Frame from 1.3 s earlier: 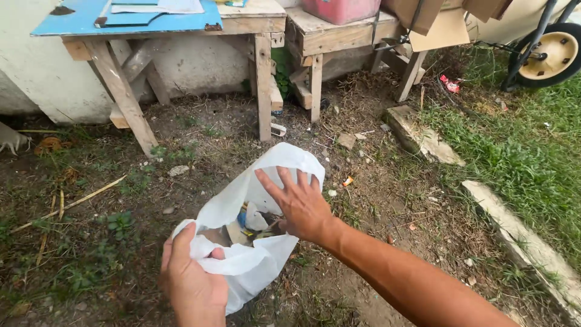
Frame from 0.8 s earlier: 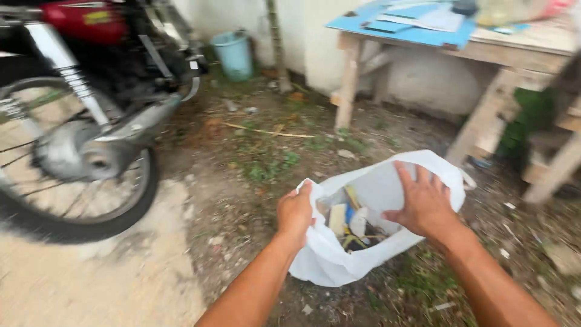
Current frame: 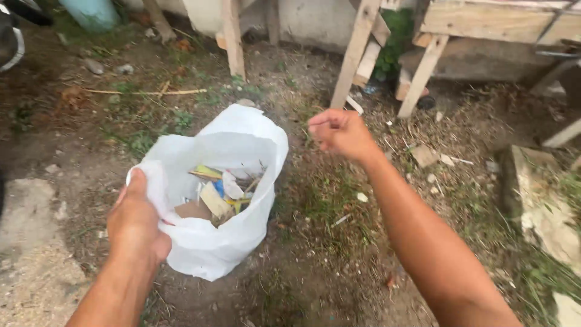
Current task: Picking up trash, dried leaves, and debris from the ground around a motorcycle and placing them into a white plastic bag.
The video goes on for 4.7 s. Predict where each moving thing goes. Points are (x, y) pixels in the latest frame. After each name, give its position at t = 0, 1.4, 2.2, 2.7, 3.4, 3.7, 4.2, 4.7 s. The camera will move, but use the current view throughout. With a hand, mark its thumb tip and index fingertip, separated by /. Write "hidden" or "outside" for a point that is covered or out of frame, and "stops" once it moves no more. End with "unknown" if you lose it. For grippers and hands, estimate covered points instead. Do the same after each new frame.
white plastic bag: (213, 193) (246, 182) (253, 177) (255, 176) (248, 181) stops
left hand: (140, 174)/(153, 171) (201, 159)/(201, 159) (238, 158)/(239, 157) (229, 161)/(230, 158) (214, 160)/(216, 157) (211, 159)/(213, 156) (209, 163)/(209, 161) (204, 165)/(207, 161)
right hand: (316, 136)/(310, 131) (279, 130)/(277, 124) (397, 206)/(402, 209) (380, 206)/(387, 207) (365, 199)/(365, 201) (348, 201)/(346, 202) (353, 214)/(351, 217) (354, 213)/(348, 210)

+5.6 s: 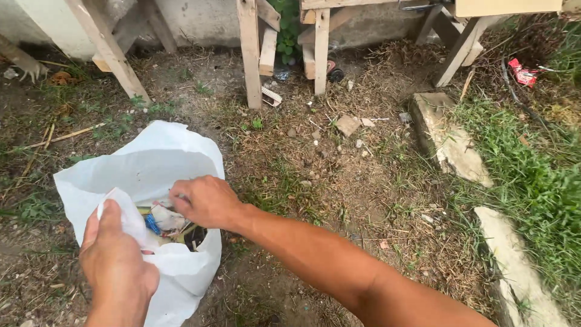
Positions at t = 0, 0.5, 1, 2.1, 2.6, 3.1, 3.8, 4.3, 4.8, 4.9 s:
white plastic bag: (150, 218) (154, 232) (2, 307) outside outside outside outside outside outside outside
long dried stalk with large brown leaf: (50, 141) (50, 141) (50, 141) (50, 141) (50, 141) (50, 141) (50, 141) (50, 141) (50, 141) outside
left hand: (109, 205)/(114, 198) (81, 226)/(90, 223) outside outside outside outside outside outside outside outside
right hand: (183, 210)/(172, 201) (180, 190)/(179, 145) outside outside outside outside outside (14, 118)/(32, 117) (37, 153)/(25, 148) (38, 151)/(34, 149)

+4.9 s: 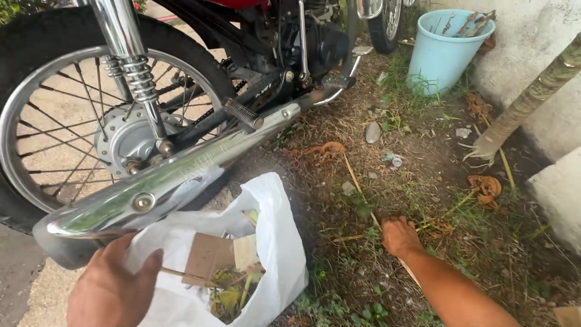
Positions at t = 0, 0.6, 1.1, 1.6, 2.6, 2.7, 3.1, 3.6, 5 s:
long dried stalk with large brown leaf: (363, 195) (350, 149) (303, 78) (107, 171) (30, 223) (10, 228) (136, 200) (147, 193) (185, 224)
left hand: (156, 252)/(129, 232) (221, 274)/(207, 257) (242, 291)/(235, 263) (53, 207)/(34, 182) outside outside (54, 200)/(80, 182) (110, 181)/(127, 170) (159, 238)/(168, 211)
right hand: (383, 234)/(384, 225) (404, 205)/(396, 191) (379, 165)/(369, 166) (297, 110)/(281, 111) (143, 217)/(137, 196) (138, 210)/(142, 196) (189, 163)/(194, 158) (201, 210)/(190, 186) (195, 222)/(179, 212)

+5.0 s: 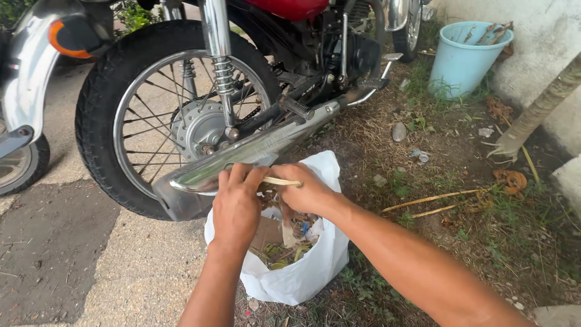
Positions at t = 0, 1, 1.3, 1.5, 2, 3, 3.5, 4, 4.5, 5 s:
long dried stalk with large brown leaf: (277, 183) (278, 217) (278, 212) (261, 232) (271, 247) hidden hidden hidden hidden hidden
dried stalk with small withered leaf: (439, 210) (439, 210) (439, 210) (439, 210) (439, 210) (439, 210) (439, 210) (437, 208) (416, 149) (351, 126)
left hand: (259, 193)/(268, 170) (264, 236)/(258, 226) (268, 260)/(245, 218) (261, 264)/(231, 211) (255, 284)/(236, 206) (326, 219)/(318, 223) (326, 223)/(319, 213) (333, 221)/(322, 212) (363, 209)/(343, 199) (323, 170)/(322, 176)
right hand: (279, 186)/(265, 178) (283, 222)/(286, 202) (281, 212)/(285, 196) (282, 233)/(275, 221) (287, 256)/(284, 253) (401, 157)/(391, 156) (428, 215)/(420, 204) (433, 213)/(423, 208) (415, 119)/(417, 105) (386, 86)/(393, 70)

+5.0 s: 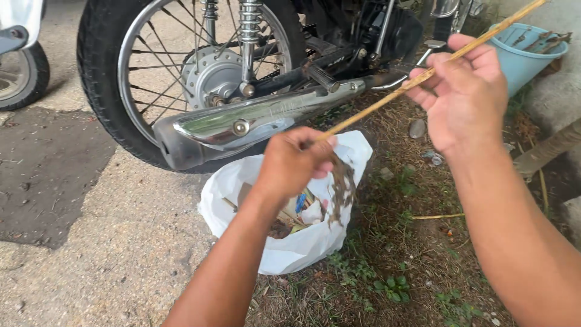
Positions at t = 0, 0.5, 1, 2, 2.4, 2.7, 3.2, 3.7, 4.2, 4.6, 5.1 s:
dried stalk with small withered leaf: (381, 103) (271, 158) (275, 210) hidden hidden hidden hidden hidden hidden hidden hidden
dried stalk with curled orange leaf: (449, 216) (449, 216) (449, 216) (449, 216) (449, 216) (479, 214) (473, 215) (422, 179) (303, 129) (330, 121) (282, 174)
left hand: (338, 147)/(333, 154) (266, 169)/(264, 170) (260, 223)/(237, 174) (405, 193)/(400, 168) (412, 194)/(413, 170) (400, 193)/(400, 175) (395, 198)/(397, 180) (426, 184)/(404, 167) (317, 118)/(322, 119) (256, 132)/(255, 116) (242, 194)/(231, 188)
right hand: (437, 61)/(451, 43) (310, 145)/(299, 134) (302, 201)/(289, 180) (449, 222)/(441, 216) (440, 234)/(428, 219) (444, 244)/(433, 232) (428, 208)/(421, 206) (400, 144)/(404, 130) (393, 189)/(387, 169) (395, 96)/(388, 91) (314, 164)/(304, 153)

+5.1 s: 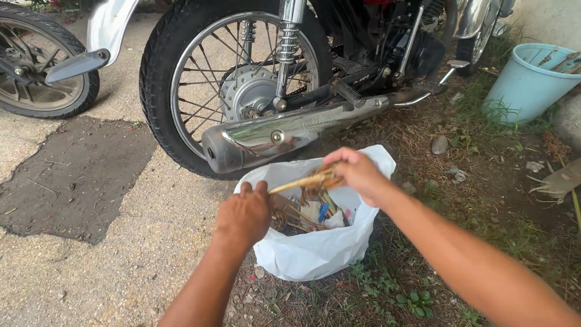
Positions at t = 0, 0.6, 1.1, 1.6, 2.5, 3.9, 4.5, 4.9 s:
white plastic bag: (313, 216) (313, 216) (313, 216) (329, 219) (367, 211) (373, 164) (352, 175) (390, 151)
dried stalk with curled orange leaf: (304, 182) (305, 211) (318, 223) (318, 223) (318, 223) hidden hidden hidden
dark green wilted leaves: (361, 127) (361, 127) (361, 127) (361, 127) (361, 127) hidden hidden (376, 132)
left hand: (270, 196)/(260, 190) (275, 211)/(262, 187) (285, 203)/(287, 181) (306, 208)/(307, 192) (353, 182)/(352, 157) (370, 164)/(363, 143) (340, 191)/(334, 171) (357, 155)/(351, 132)
right hand: (336, 172)/(327, 162) (324, 216)/(329, 203) (378, 152)/(371, 145) (457, 263)/(462, 264) (379, 208)/(362, 191) (363, 146)/(368, 147) (348, 139)/(348, 131) (378, 134)/(374, 131)

